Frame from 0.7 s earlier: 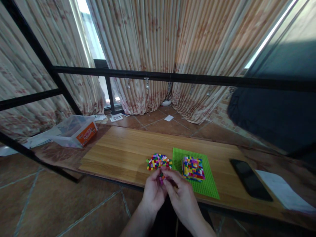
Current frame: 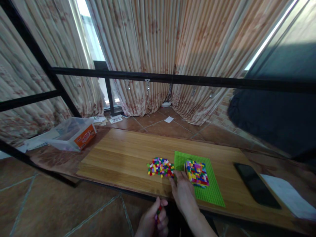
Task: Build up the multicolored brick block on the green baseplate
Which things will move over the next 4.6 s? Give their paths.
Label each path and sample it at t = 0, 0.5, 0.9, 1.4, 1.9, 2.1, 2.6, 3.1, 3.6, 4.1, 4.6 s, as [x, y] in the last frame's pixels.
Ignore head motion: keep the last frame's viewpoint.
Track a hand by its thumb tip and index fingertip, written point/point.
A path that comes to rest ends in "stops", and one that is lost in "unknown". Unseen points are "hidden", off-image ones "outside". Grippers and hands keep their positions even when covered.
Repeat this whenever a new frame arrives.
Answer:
handful of small multicolored bricks: [158, 215] [158, 208] [158, 205] [156, 198] [152, 201] [151, 201] [152, 197] [156, 203] [150, 197] stops
left hand: [160, 197]/[166, 204] [159, 191]/[163, 194] [159, 190]/[163, 192] [156, 186]/[159, 185] [154, 187]/[157, 188] [153, 186]/[157, 187] [152, 183]/[157, 184] [157, 186]/[162, 189] [155, 184]/[155, 184] [155, 186]/[158, 185] [156, 185]/[158, 185]
right hand: [174, 179]/[172, 174] [175, 176]/[170, 175] [174, 176]/[169, 177] [166, 179]/[160, 180] [167, 167]/[165, 169] [163, 166]/[160, 166] [159, 174]/[155, 175] [200, 184]/[197, 182] [210, 170]/[206, 172] [210, 169]/[206, 172] [210, 170]/[204, 166]

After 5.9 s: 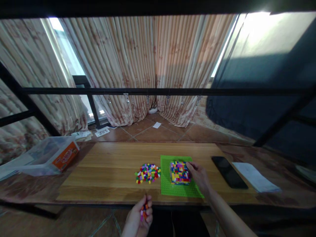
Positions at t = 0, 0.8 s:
handful of small multicolored bricks: [144, 212] outside
left hand: [146, 197]/[150, 197] outside/[172, 229]
right hand: [188, 163]/[186, 165] outside

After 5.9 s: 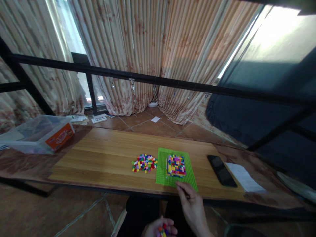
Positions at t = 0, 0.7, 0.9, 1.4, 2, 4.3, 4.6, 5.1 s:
small blue brick: hidden hidden hidden [180, 183] [173, 160] hidden hidden hidden
right hand: [180, 187]/[176, 184] [171, 230]/[165, 223] [170, 228]/[164, 225] [181, 184]/[180, 180] [176, 160]/[171, 160] [180, 168]/[176, 165] [180, 207]/[175, 202] outside/[164, 232]

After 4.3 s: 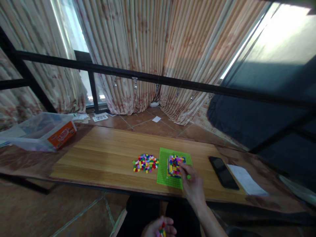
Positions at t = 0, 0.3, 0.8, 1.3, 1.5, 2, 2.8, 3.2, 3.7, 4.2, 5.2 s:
small pale pink brick: hidden hidden hidden hidden hidden [181, 194] [175, 160] [176, 159] [175, 160] hidden hidden
left hand: [163, 214]/[171, 224] [160, 211]/[170, 216] [159, 210]/[170, 213] [159, 211]/[169, 213] [158, 211]/[168, 212] [161, 211]/[169, 214] [161, 212]/[170, 216] stops
right hand: [181, 170]/[177, 166] [181, 210]/[176, 205] outside/[164, 235] [169, 235]/[163, 234] [169, 235]/[162, 232] [184, 197]/[179, 194] [177, 161]/[174, 162] [178, 160]/[176, 159] [178, 159]/[177, 158] [180, 167]/[180, 165] [166, 226]/[160, 227]

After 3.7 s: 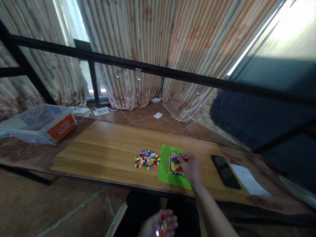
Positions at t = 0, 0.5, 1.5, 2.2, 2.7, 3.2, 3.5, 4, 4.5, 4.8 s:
small red brick: hidden hidden hidden [187, 169] [180, 159] [179, 158] [179, 158] [180, 157] hidden hidden
right hand: [180, 157]/[179, 155] [183, 165]/[182, 163] [166, 222]/[160, 222] [188, 172]/[185, 169] [182, 160]/[179, 159] [180, 158]/[178, 158] [181, 158]/[178, 158] [182, 157]/[180, 158] [181, 157]/[180, 158] [183, 158]/[182, 158]

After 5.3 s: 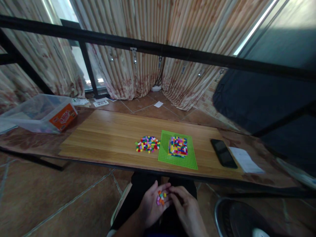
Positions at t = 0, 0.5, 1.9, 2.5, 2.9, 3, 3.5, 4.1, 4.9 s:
small orange brick: hidden hidden hidden hidden hidden hidden hidden [161, 195] [187, 153]
right hand: [173, 193]/[168, 190] [167, 198]/[162, 197] [181, 142]/[179, 142] [182, 144]/[178, 143] [185, 149]/[182, 144] [184, 157]/[180, 152] [172, 195]/[167, 190] [165, 197]/[161, 192] [189, 154]/[187, 153]

